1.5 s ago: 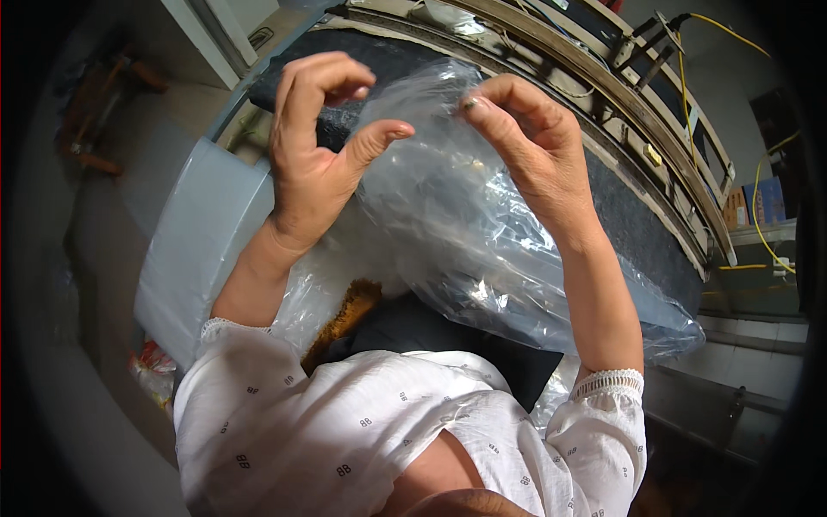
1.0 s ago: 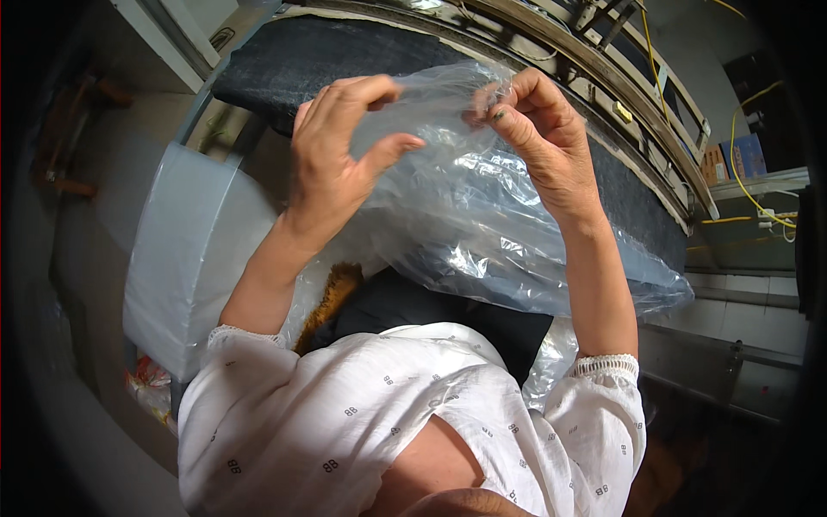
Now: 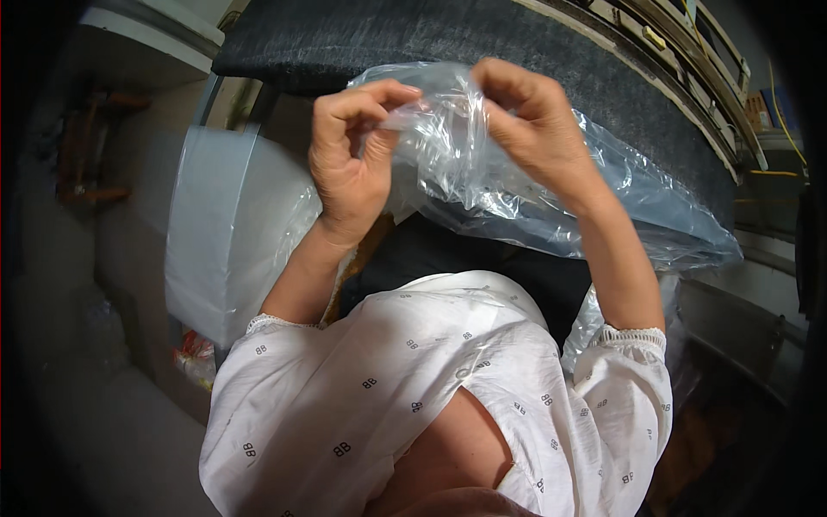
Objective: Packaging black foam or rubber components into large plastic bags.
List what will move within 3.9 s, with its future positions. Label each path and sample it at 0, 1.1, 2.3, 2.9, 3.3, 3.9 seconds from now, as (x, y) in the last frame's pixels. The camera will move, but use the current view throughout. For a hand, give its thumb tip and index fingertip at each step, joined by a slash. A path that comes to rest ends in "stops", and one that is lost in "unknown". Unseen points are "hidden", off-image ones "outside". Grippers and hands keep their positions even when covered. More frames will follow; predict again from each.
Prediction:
large clear plastic bag: (510, 174) (511, 166) (512, 152) (550, 153) (511, 134) (479, 153)
left hand: (406, 119)/(383, 108) (409, 69)/(414, 64) (310, 19)/(315, 11) outside (586, 293)/(638, 233) (563, 407)/(575, 401)
right hand: (461, 111)/(463, 111) (509, 66)/(514, 72) (663, 112)/(650, 112) (681, 254)/(676, 254) (651, 274)/(648, 270) (525, 108)/(521, 67)

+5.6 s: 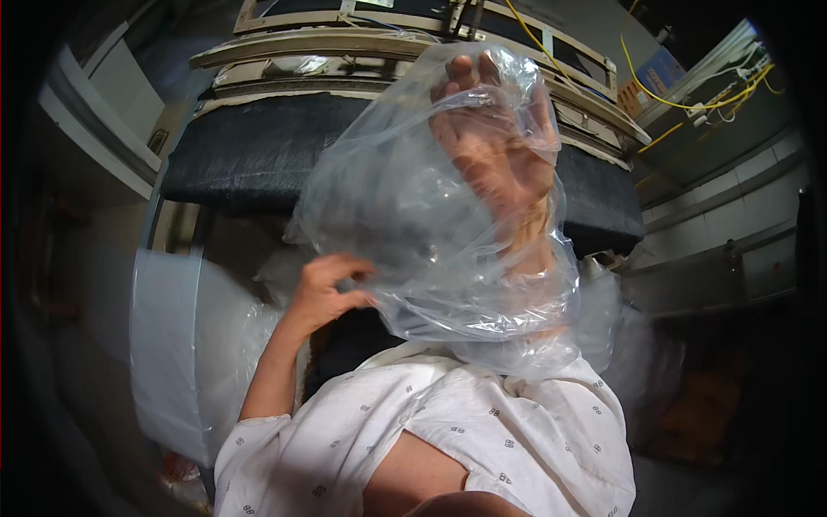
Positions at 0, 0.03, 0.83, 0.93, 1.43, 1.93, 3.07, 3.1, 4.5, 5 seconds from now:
large clear plastic bag: (433, 213) (436, 212) (469, 223) (472, 226) (500, 253) (513, 268) (525, 255) (524, 256) (477, 274) (510, 287)
left hand: (371, 289)/(362, 269) (370, 284)/(355, 260) (312, 221)/(311, 223) (318, 226)/(318, 229) (433, 164)/(445, 130) (523, 138)/(538, 124) (453, 157)/(443, 143) (445, 162)/(436, 147) (482, 164)/(479, 170) (498, 185)/(495, 193)
right hand: (545, 81)/(478, 50) (547, 84)/(488, 54) (602, 138)/(570, 81) (610, 144)/(575, 85) (633, 174)/(583, 113) (631, 183)/(547, 156) (639, 212)/(590, 170) (639, 214)/(585, 171) (547, 344)/(526, 331) (602, 308)/(598, 305)

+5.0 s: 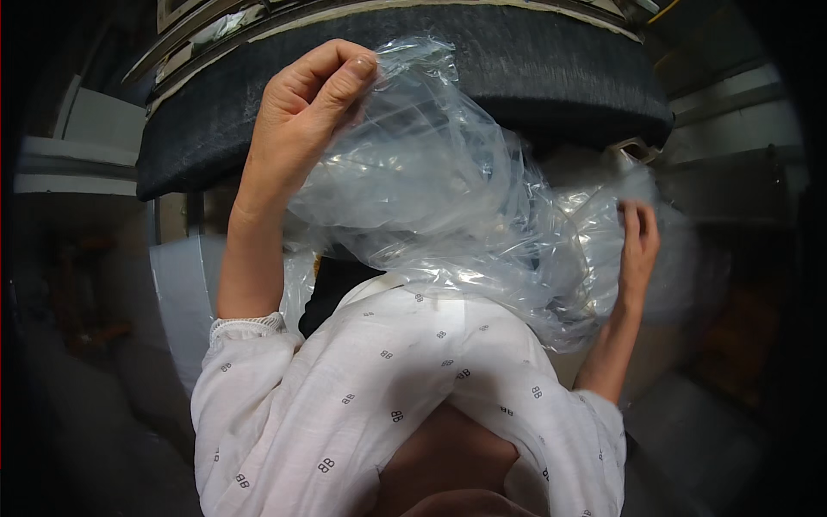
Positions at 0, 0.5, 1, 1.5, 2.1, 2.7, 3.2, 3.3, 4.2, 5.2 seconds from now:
large clear plastic bag: (433, 194) (411, 187) (415, 181) (411, 176) (419, 144) (423, 122) (421, 111) (421, 115) (443, 190) (411, 142)
left hand: (362, 63)/(376, 75) (365, 125)/(353, 90) (349, 131)/(340, 104) (333, 121)/(323, 105) (360, 19)/(355, 19) outside/(347, 7) outside/(340, 12) outside/(344, 11) (316, 59)/(307, 36) (391, 204)/(381, 179)
right hand: (628, 209)/(622, 204) (489, 63)/(481, 65) (483, 85)/(461, 58) (487, 66)/(481, 54) outside outside outside outside (578, 265)/(561, 258) (480, 16)/(394, 22)

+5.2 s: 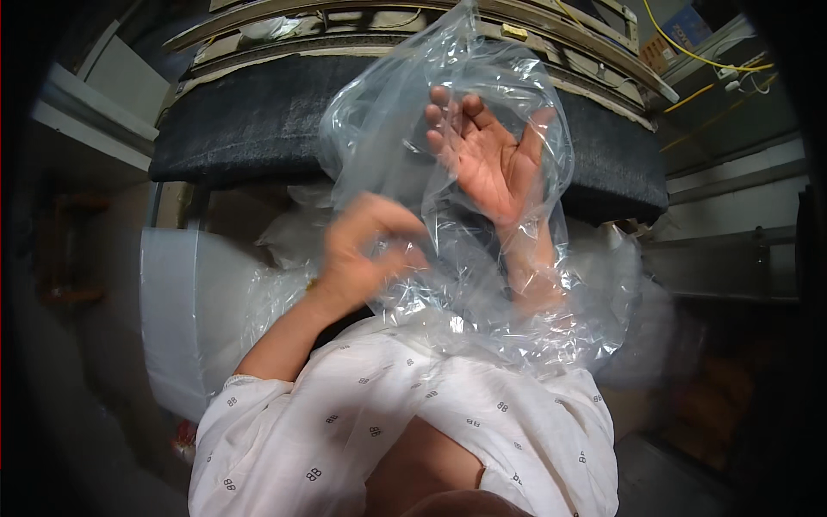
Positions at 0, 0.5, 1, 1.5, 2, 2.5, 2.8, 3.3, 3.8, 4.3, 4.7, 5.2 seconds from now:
large clear plastic bag: (452, 207) (423, 205) (437, 205) (435, 206) (469, 186) (434, 202) (435, 212) (460, 214) (457, 201) (450, 212) (433, 211) (376, 222)
left hand: (422, 259)/(418, 233) (372, 247)/(364, 233) (358, 245)/(356, 231) (374, 257)/(370, 240) (369, 250)/(374, 231) (321, 174)/(321, 153) (410, 35)/outside (421, 34)/(435, 46) (386, 66)/(395, 102) (369, 72)/(374, 106) (231, 72)/(244, 67) (107, 156)/(104, 153)
right hand: (540, 106)/(467, 91) (407, 78)/(360, 67) (571, 67)/(443, 16) (449, 81)/(416, 66) (562, 36)/(532, 20) (556, 58)/(500, 33) (525, 87)/(476, 46) (542, 68)/(491, 82) (555, 60)/(489, 43) (551, 84)/(459, 41) (525, 208)/(495, 151) (621, 272)/(586, 240)

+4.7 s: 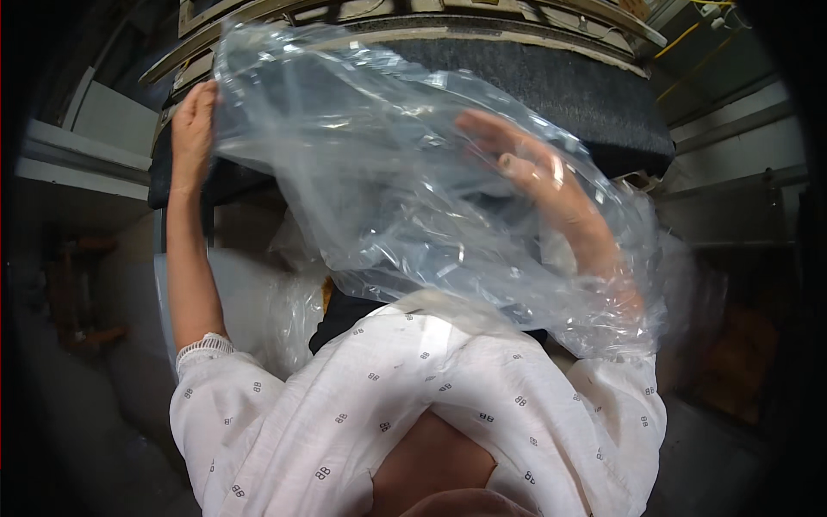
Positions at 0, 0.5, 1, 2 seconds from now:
large clear plastic bag: (426, 187) (384, 210) (449, 245) (490, 246)
left hand: (209, 91)/(221, 83) (108, 194)/(105, 192) (525, 180)/(536, 171) (434, 152)/(440, 146)
right hand: (513, 168)/(478, 116) (632, 226)/(592, 196) (523, 308)/(521, 305) (616, 261)/(622, 261)

